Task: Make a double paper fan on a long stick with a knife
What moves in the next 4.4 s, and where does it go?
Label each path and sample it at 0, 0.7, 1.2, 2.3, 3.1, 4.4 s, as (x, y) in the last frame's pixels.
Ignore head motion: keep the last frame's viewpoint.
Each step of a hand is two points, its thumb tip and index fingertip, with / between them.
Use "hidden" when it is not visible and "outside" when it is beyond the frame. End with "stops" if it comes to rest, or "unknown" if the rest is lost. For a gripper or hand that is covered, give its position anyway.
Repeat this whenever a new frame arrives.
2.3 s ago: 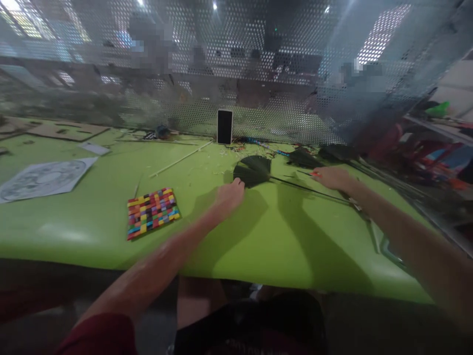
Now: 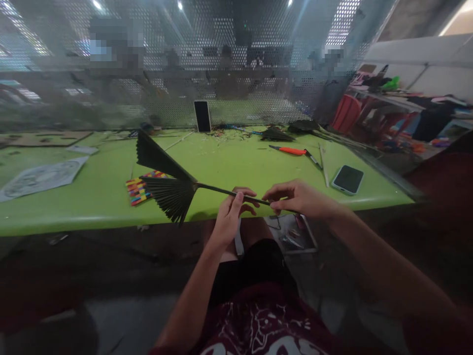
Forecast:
dark green double fan leaf on a long stem: (201, 185) (237, 189) (246, 192) (225, 190) (189, 186) (184, 183)
left hand: (241, 192)/(254, 195) (268, 218)/(272, 228) (272, 220)/(282, 228) (250, 212)/(244, 229) (219, 195)/(215, 214) (199, 182)/(197, 196)
right hand: (270, 207)/(263, 202) (273, 209)/(274, 212) (295, 232)/(287, 233) (278, 262)/(271, 253) (281, 233)/(294, 242) (291, 237)/(288, 236)

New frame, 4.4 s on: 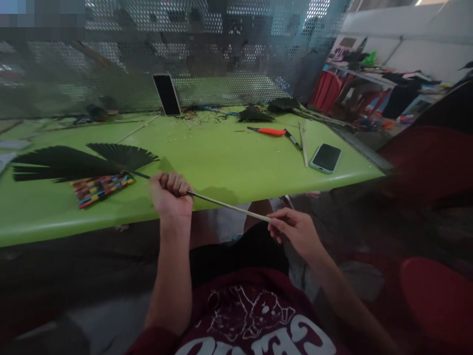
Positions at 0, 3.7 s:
dark green double fan leaf on a long stem: (137, 174) (136, 191)
left hand: (162, 171)/(161, 188) (227, 178)/(239, 174)

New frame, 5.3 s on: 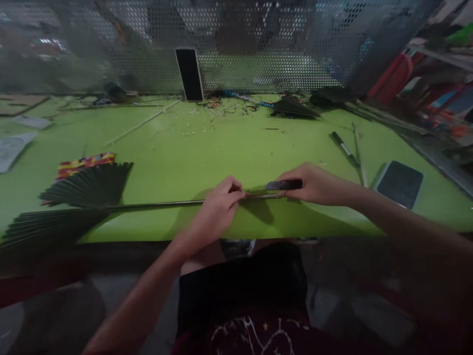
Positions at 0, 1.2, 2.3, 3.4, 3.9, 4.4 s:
dark green double fan leaf on a long stem: (115, 208) (108, 212) (110, 214) (157, 166) stops
orange-handled knife: (291, 184) (273, 183) (354, 213) (291, 210) (297, 198) (363, 245)
left hand: (241, 197)/(248, 200) (241, 200)/(249, 204) (251, 201)/(273, 202) (250, 206)/(264, 213) (252, 206)/(265, 213) (270, 213)/(273, 213)
right hand: (278, 194)/(279, 195) (270, 187)/(271, 186) (349, 214)/(339, 215) (285, 215)/(284, 218) (287, 205)/(284, 205) (330, 240)/(337, 245)

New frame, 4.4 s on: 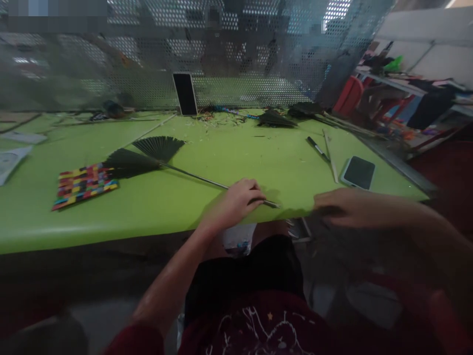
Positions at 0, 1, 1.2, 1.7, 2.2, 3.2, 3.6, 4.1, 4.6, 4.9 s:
dark green double fan leaf on a long stem: (167, 167) (163, 165) (162, 167) (152, 163) (152, 162) (168, 168) (171, 167) (176, 149) (173, 151) (179, 149)
orange-handled knife: (331, 209) (282, 194) (280, 198) (283, 198) (281, 200) (337, 191) (337, 213) (279, 181) (265, 180) (265, 182)
left hand: (263, 200)/(266, 200) (256, 200)/(262, 202) (253, 201)/(261, 204) (254, 203)/(265, 201) (254, 203)/(265, 203) (262, 193)/(265, 193) (263, 204)/(269, 207) (242, 194)/(248, 201) (233, 193)/(239, 201) (233, 192)/(239, 201)
right hand: (310, 212)/(316, 216) (278, 202)/(287, 206) (281, 204)/(282, 207) (281, 203)/(285, 207) (280, 206)/(279, 207) (306, 189)/(311, 190) (322, 218)/(317, 212) (271, 191)/(262, 198) (258, 193)/(252, 200) (258, 196)/(252, 203)

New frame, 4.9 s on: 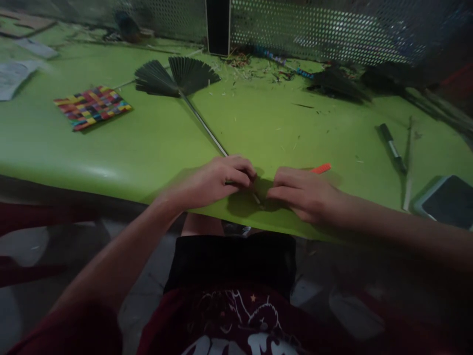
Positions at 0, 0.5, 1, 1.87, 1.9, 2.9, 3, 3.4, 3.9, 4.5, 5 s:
dark green double fan leaf on a long stem: (183, 97) (197, 95) (192, 99) (188, 105) (189, 105) (194, 105) (194, 105) (194, 105) (188, 101) stops
left hand: (247, 181)/(251, 195) (248, 188)/(255, 200) (256, 191)/(259, 199) (256, 190)/(254, 198) (255, 190)/(254, 198) (255, 193)/(257, 199) (256, 193)/(258, 200) (257, 192)/(256, 199) (258, 194)/(258, 198) (256, 196)/(257, 199) (255, 198)/(258, 200)
right hand: (280, 197)/(267, 203) (277, 197)/(269, 204) (282, 194)/(271, 191) (280, 197)/(274, 198) (278, 198)/(273, 199) (293, 197)/(276, 196) (294, 194)/(277, 194) (286, 196)/(273, 199) (291, 195)/(278, 194) (286, 196)/(275, 196) (296, 188)/(281, 188)

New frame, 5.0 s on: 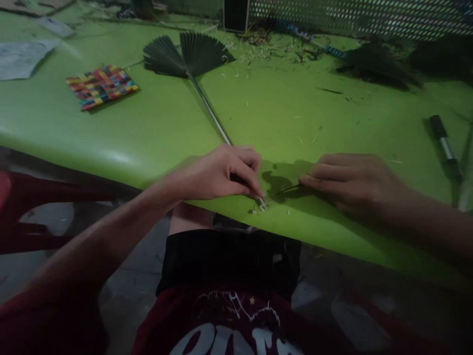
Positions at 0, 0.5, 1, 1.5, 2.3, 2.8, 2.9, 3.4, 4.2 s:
dark green double fan leaf on a long stem: (190, 76) (185, 66) (185, 62) (183, 61) (205, 12) (221, 4) (224, 27) (226, 48) (234, 55)
orange-handled knife: (314, 182) (323, 178) (388, 162) (402, 177) (384, 174) (349, 171) (347, 170) (342, 166) (345, 165)
left hand: (263, 195)/(265, 197) (262, 194)/(271, 195) (287, 177)/(289, 179) (289, 174)/(289, 171) (275, 166)/(279, 178) (286, 168)/(283, 182) (286, 167)/(283, 182) (283, 171)/(280, 184) (280, 166)/(284, 184)
right hand: (314, 187)/(295, 186) (323, 181)/(307, 180) (377, 161)/(366, 150) (384, 167)/(379, 160) (362, 174)/(347, 168) (325, 183)/(302, 180) (323, 181)/(301, 179) (316, 180)/(301, 182) (313, 179)/(309, 190)

